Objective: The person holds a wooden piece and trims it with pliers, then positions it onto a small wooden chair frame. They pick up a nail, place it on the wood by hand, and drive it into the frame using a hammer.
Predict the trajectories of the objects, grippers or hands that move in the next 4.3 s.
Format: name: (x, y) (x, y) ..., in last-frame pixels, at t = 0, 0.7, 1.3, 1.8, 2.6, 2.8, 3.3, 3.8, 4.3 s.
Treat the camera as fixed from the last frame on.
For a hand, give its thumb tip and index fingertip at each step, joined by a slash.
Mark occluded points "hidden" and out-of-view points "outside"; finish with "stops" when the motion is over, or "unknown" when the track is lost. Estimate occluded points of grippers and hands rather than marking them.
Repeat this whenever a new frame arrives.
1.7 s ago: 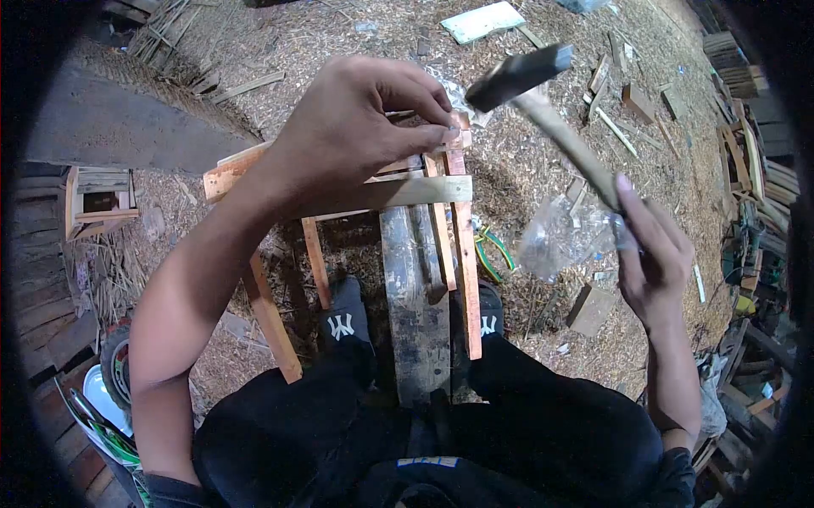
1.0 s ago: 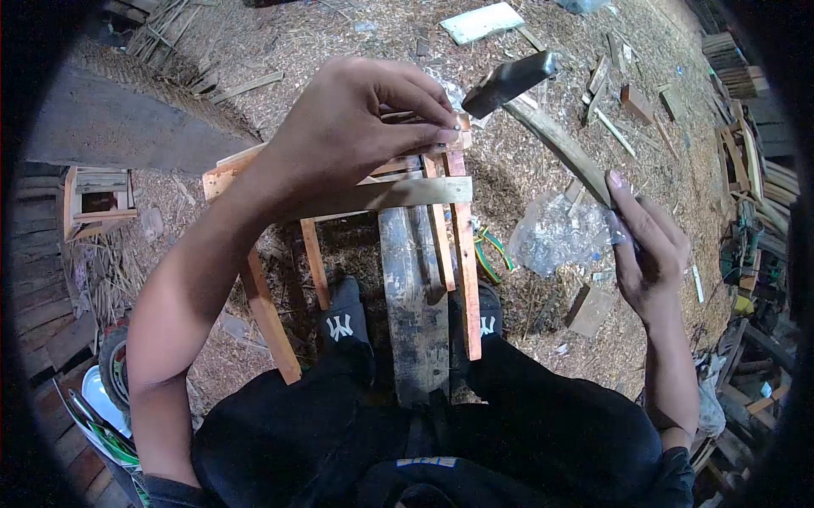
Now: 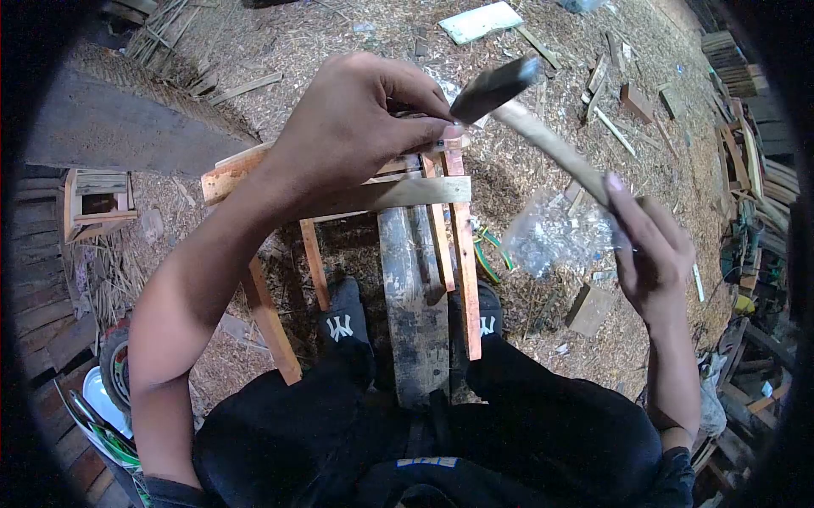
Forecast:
hammer with wooden handle: (532, 130) (545, 118) (516, 137) (517, 134) (519, 135) (536, 130) (531, 130) (532, 131) (520, 136)
left hand: (433, 132)/(438, 121) (430, 131)/(440, 120) (431, 128)/(439, 116) (432, 133)/(443, 119) (455, 154)/(443, 126) (445, 152)/(438, 126) (445, 141)/(445, 125) (426, 139)/(441, 124) (429, 138)/(440, 126)
right hand: (611, 219)/(606, 173) (610, 219)/(604, 174) (603, 221)/(592, 179) (601, 223)/(589, 177) (604, 218)/(596, 174) (612, 220)/(607, 174) (605, 220)/(600, 173) (606, 218)/(602, 173) (601, 222)/(594, 177)

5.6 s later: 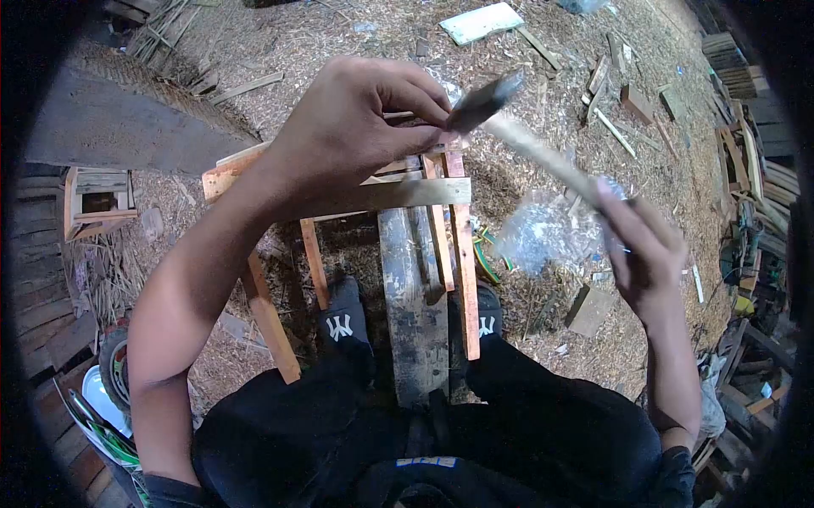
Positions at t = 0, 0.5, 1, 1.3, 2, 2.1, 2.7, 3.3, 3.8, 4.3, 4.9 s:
hammer with wooden handle: (520, 137) (553, 118) (574, 114) (517, 141) (533, 135) (532, 136) (542, 124) (539, 131) (519, 138) (517, 137) (526, 128)
clear plastic bag: (547, 232) (569, 236) (571, 234) (540, 232) (555, 234) (552, 234) (559, 233) (559, 235) (550, 234) (543, 232) (555, 230)
right hand: (609, 220)/(605, 178) (617, 216)/(623, 170) (614, 213)/(621, 170) (608, 217)/(610, 176) (600, 222)/(597, 177) (599, 221)/(598, 178) (603, 220)/(600, 174) (609, 222)/(604, 181) (602, 223)/(595, 180) (604, 218)/(595, 177) (609, 218)/(599, 171)

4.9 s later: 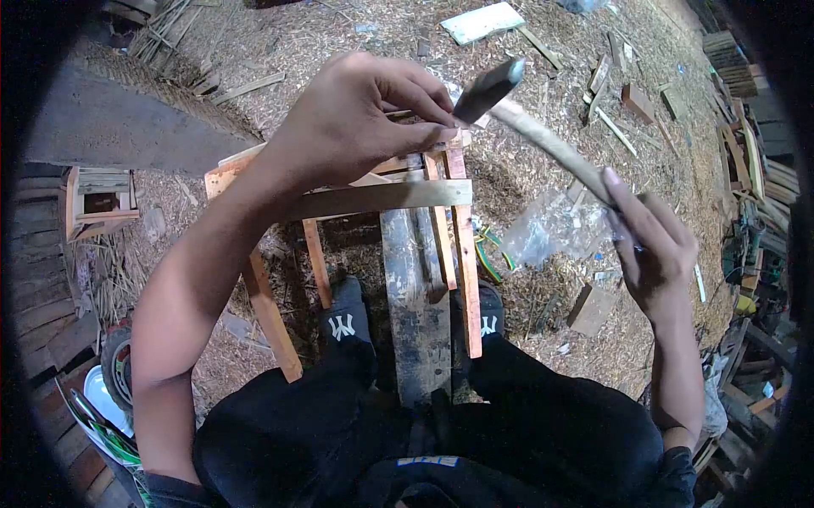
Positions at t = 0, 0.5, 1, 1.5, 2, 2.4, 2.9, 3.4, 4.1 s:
hammer with wooden handle: (528, 127) (519, 132) (528, 129) (521, 133) (519, 134) (569, 113) (550, 118) (569, 113) (522, 132)
clear plastic bag: (557, 229) (544, 229) (552, 226) (550, 230) (540, 229) (569, 234) (564, 233) (571, 235) (541, 233)
right hand: (610, 216)/(601, 169) (609, 215)/(602, 171) (608, 216)/(601, 172) (604, 217)/(596, 174) (603, 219)/(595, 176) (607, 219)/(613, 173) (608, 215)/(612, 172) (611, 217)/(620, 172) (605, 224)/(598, 177)

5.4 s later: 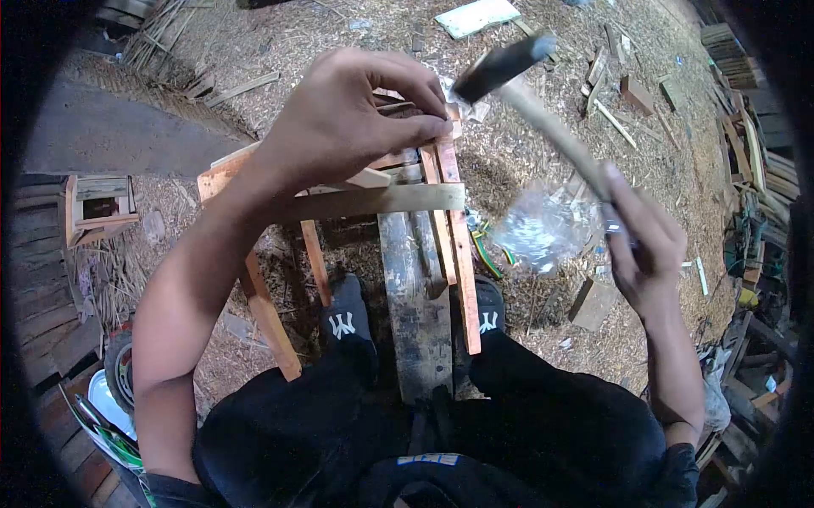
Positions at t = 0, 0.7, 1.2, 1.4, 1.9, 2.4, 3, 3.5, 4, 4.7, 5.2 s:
hammer with wooden handle: (537, 114) (512, 126) (525, 124) (518, 117) (526, 110) (523, 115) (523, 121) (569, 106) (557, 109) (513, 134) (597, 104)
small wooden chair frame: (366, 201) (366, 201) (352, 200) (355, 204) stops
clear plastic bag: (546, 227) (535, 228) (541, 224) (537, 219) (542, 218) (539, 218) (543, 223) (558, 227) (558, 231) (526, 227) (566, 233)
left hand: (434, 132)/(439, 113) (442, 126)/(441, 113) (411, 140)/(431, 88) (426, 147)/(426, 96) (429, 143)/(420, 105) (435, 143)/(426, 106) (426, 141)/(417, 104) (438, 143)/(418, 112) (432, 142)/(426, 109) stops
right hand: (604, 214)/(603, 167) (597, 219)/(588, 170) (604, 213)/(597, 169) (596, 214)/(588, 164) (597, 211)/(596, 158) (595, 216)/(591, 167) (593, 215)/(589, 169) (609, 205)/(614, 163) (606, 210)/(611, 165) (590, 220)/(577, 181) (614, 205)/(627, 167)

